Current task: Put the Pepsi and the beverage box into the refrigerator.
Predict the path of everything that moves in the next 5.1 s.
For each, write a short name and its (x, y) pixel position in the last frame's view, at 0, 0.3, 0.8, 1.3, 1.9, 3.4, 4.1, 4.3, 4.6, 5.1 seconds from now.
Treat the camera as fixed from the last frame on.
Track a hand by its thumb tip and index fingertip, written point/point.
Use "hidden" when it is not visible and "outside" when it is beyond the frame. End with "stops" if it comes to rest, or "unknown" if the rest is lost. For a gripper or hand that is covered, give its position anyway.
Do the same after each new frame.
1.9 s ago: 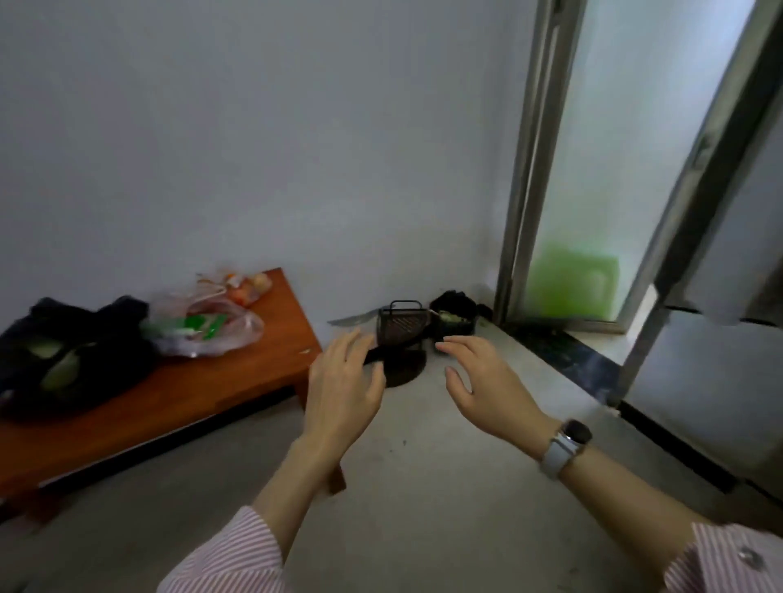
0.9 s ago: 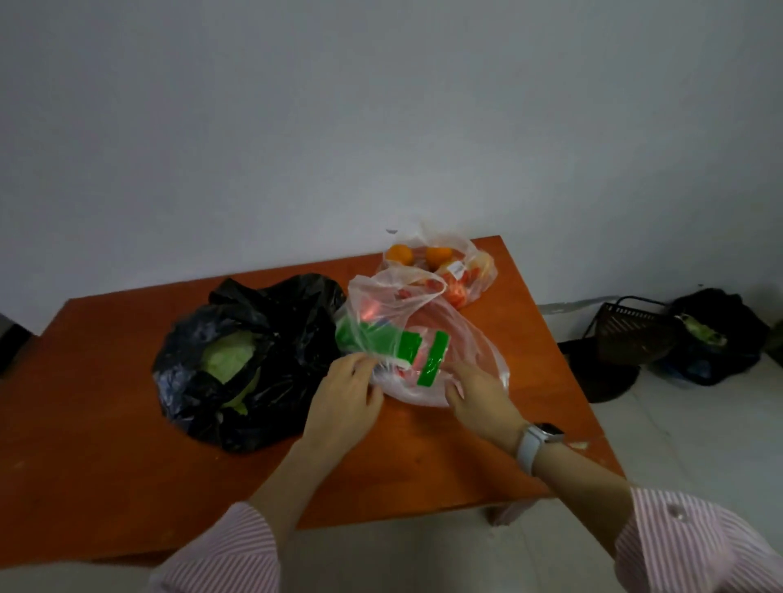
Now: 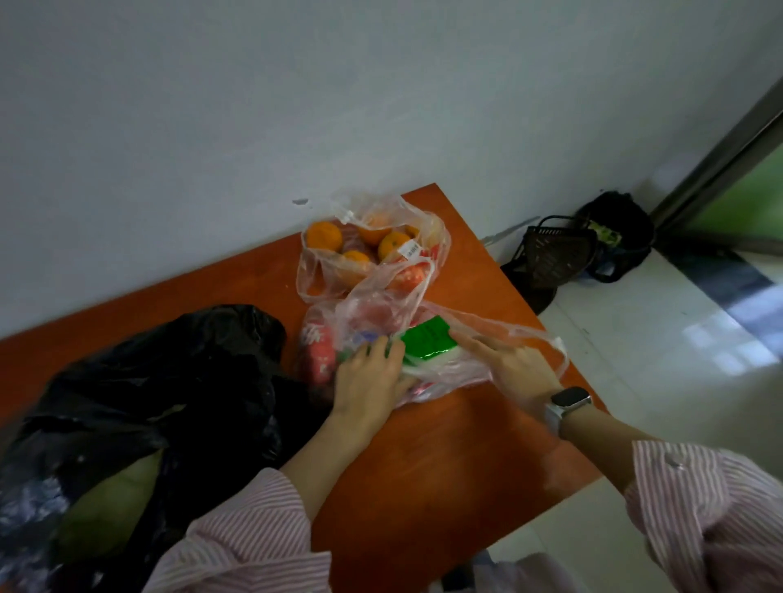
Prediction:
translucent plastic shopping bag: (410, 348) (415, 350) (403, 368) (404, 372) (414, 379) (401, 366) (387, 380) (381, 379) (374, 402) (374, 402)
red cola can: (318, 352) (318, 352) (318, 352) (318, 352) (318, 352) (318, 352) (318, 352) (318, 352) (310, 363) (301, 377)
blue Pepsi can: (363, 340) (363, 340) (363, 340) (363, 340) (363, 340) (363, 340) (363, 340) (363, 340) (353, 352) (366, 366)
left hand: (411, 403)/(390, 365) (387, 406)/(358, 388) (342, 401)/(325, 393) (326, 414)/(317, 416) (384, 377)/(369, 342) (343, 342)/(330, 315) (314, 341)/(315, 347) (301, 345)/(309, 342) (335, 363)/(315, 348) (336, 392)/(306, 378)
right hand: (489, 361)/(449, 325) (496, 374)/(463, 327) (427, 430)/(410, 412) (431, 375)/(423, 357) (442, 408)/(430, 399) (400, 313)/(389, 319) (396, 308)/(395, 298) (369, 315)/(361, 315) (346, 350)/(358, 334) (357, 364)/(373, 346)

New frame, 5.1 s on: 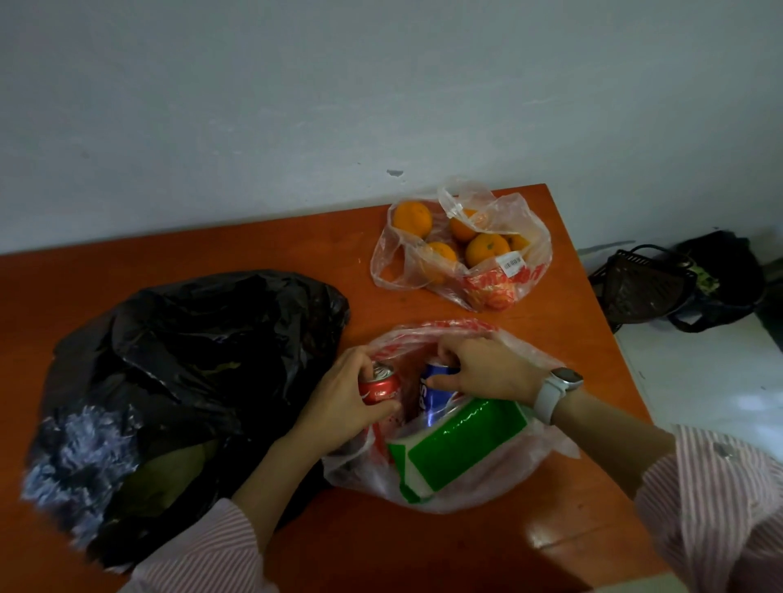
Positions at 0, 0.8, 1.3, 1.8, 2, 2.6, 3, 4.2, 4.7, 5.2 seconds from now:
red cola can: (383, 401) (394, 387) outside hidden hidden hidden hidden hidden hidden hidden
blue Pepsi can: (439, 389) (475, 387) outside hidden hidden hidden hidden hidden hidden hidden
left hand: (396, 402)/(371, 381) (417, 385)/(398, 315) outside unknown
right hand: (425, 378)/(448, 365) (479, 398)/(491, 330) outside unknown

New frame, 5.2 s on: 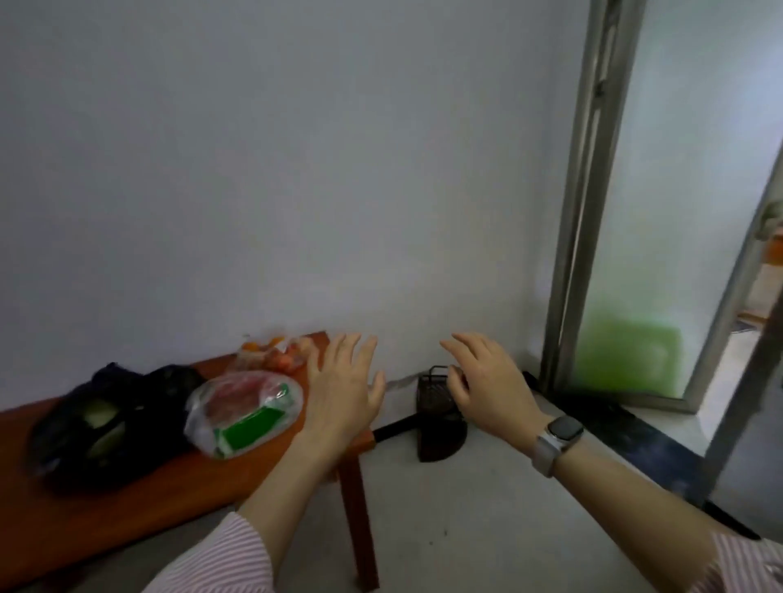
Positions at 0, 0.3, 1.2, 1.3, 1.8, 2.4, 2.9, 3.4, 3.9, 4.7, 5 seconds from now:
red cola can: (272, 394) (272, 394) (260, 393) (260, 393) (254, 392) (243, 317) (301, 308) (681, 518) hidden hidden hidden
green and clear packet: (252, 427) (252, 427) (258, 427) (252, 423) (231, 414) (220, 368) (247, 322) (546, 430) hidden hidden hidden
left hand: (378, 374)/(369, 353) (244, 441)/(238, 422) (249, 429)/(245, 419) (241, 426)/(239, 415) (206, 433)/(211, 415) (209, 373)/(208, 367) (245, 330)/(245, 322) (534, 448)/(538, 430) unknown
right hand: (449, 366)/(446, 349) (316, 415)/(316, 401) (262, 387)/(267, 388) (253, 381)/(268, 391) (241, 401)/(258, 390) (232, 327)/(251, 309) (288, 309)/(309, 293) (633, 483)/(684, 471) unknown

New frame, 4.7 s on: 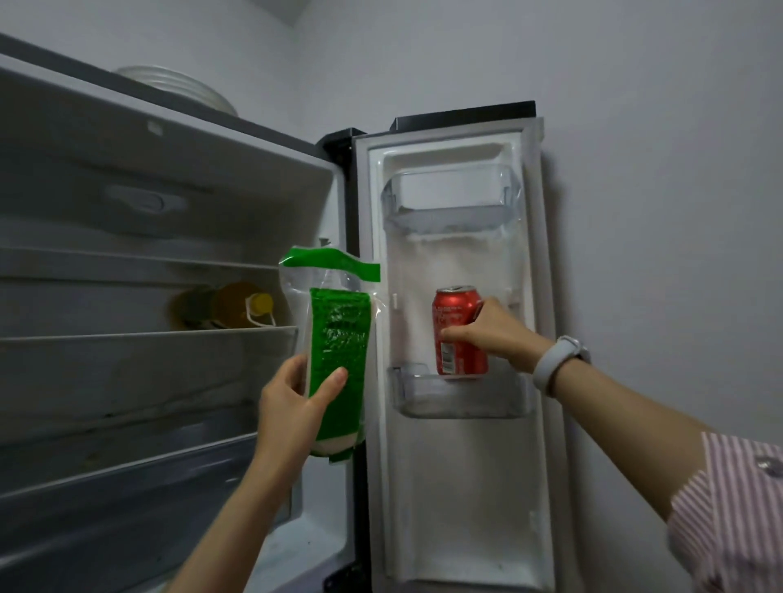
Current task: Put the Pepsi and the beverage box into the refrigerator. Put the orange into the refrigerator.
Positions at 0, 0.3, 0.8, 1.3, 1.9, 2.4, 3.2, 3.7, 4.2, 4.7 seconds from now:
red cola can: (460, 331) (456, 355) (463, 356) stops
green and clear packet: (335, 352) (356, 357) (294, 375) (136, 365) (142, 315) (127, 322) (127, 322) hidden hidden hidden
left hand: (342, 370)/(335, 358) (359, 374)/(354, 363) (303, 415)/(299, 387) (151, 376)/(134, 336) (72, 327)/(57, 313) (67, 339)/(51, 321) (73, 495)/(65, 463) unknown
right hand: (434, 337)/(452, 319) (439, 355)/(440, 349) (303, 352)/(310, 283) (177, 367)/(182, 337) (161, 316)/(163, 303) (142, 325)/(144, 307) (163, 475)/(170, 454) outside unknown

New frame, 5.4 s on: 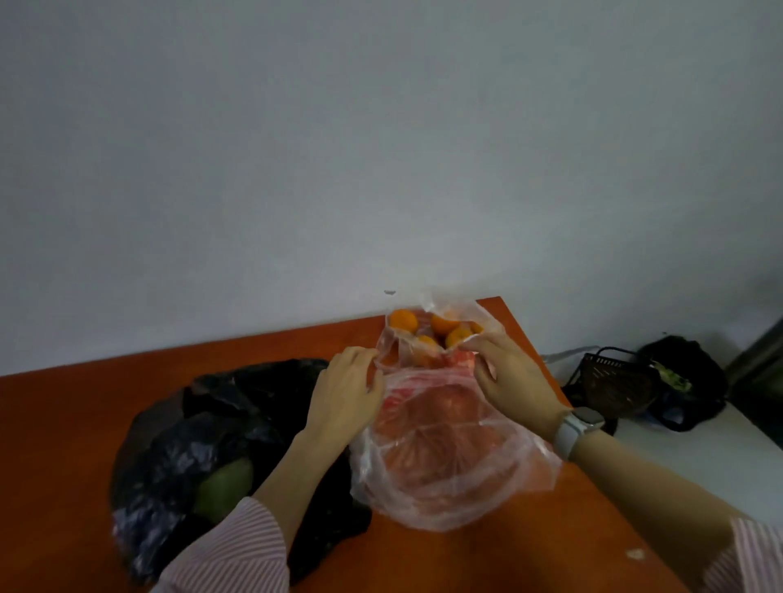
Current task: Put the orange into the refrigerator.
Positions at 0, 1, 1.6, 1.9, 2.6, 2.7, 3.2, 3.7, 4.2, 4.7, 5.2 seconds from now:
orange: (403, 322) (406, 320) (394, 312) (385, 300) (606, 509) outside hidden hidden hidden hidden hidden
orange: (445, 322) (445, 322) (435, 320) (440, 284) outside outside hidden hidden hidden hidden hidden
clear plastic fruit bag with label: (436, 336) (446, 352) (440, 336) (440, 336) (440, 336) (440, 336) hidden hidden hidden hidden hidden
left hand: (378, 364)/(376, 347) (416, 323)/(408, 304) (408, 317)/(390, 295) (403, 300)/(382, 282) (685, 574)/(657, 531) outside unknown
right hand: (470, 356)/(459, 347) (453, 313)/(450, 313) (432, 332)/(432, 308) (428, 295)/(440, 268) outside/(747, 572) outside unknown

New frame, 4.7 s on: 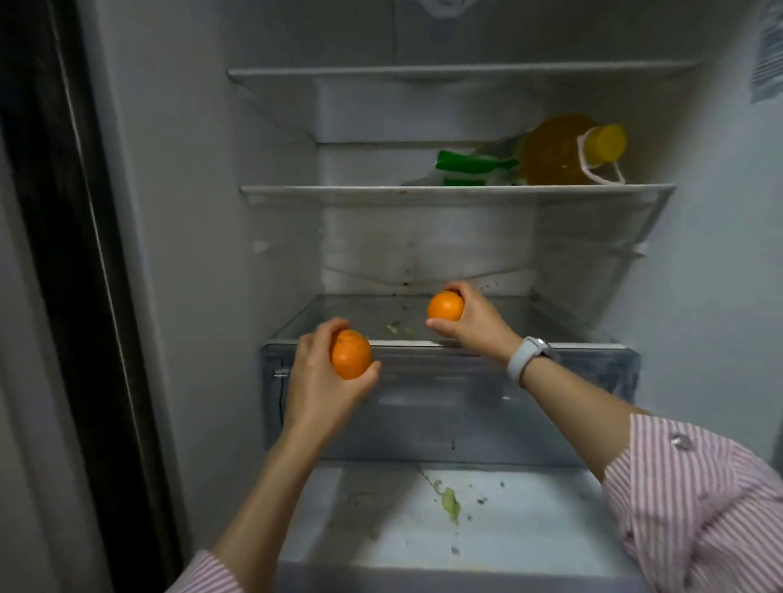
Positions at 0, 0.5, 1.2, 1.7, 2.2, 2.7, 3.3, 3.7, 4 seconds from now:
orange: (350, 353) (353, 348) (372, 279) (392, 277) (402, 353) (404, 401) (395, 400) (386, 405) (386, 405)
orange: (447, 309) (445, 319) (445, 319) (445, 319) (452, 318) (446, 404) stops
clear refrigerator drawer: (447, 406) (447, 406) (441, 476) (464, 493) stops
left hand: (376, 364)/(351, 319) (378, 360)/(359, 314) (400, 300)/(379, 244) (418, 303)/(411, 248) (415, 374)/(421, 330) (418, 420)/(420, 376) (417, 421)/(411, 363) (417, 351)/(421, 328) (365, 424)/(358, 374)
right hand: (424, 322)/(443, 287) (453, 368)/(468, 331) (474, 417)/(478, 392) (455, 320)/(458, 332) (442, 326)/(435, 295) (441, 420)/(434, 385) (441, 416)/(453, 388) (463, 351)/(462, 352) (494, 412)/(473, 382)

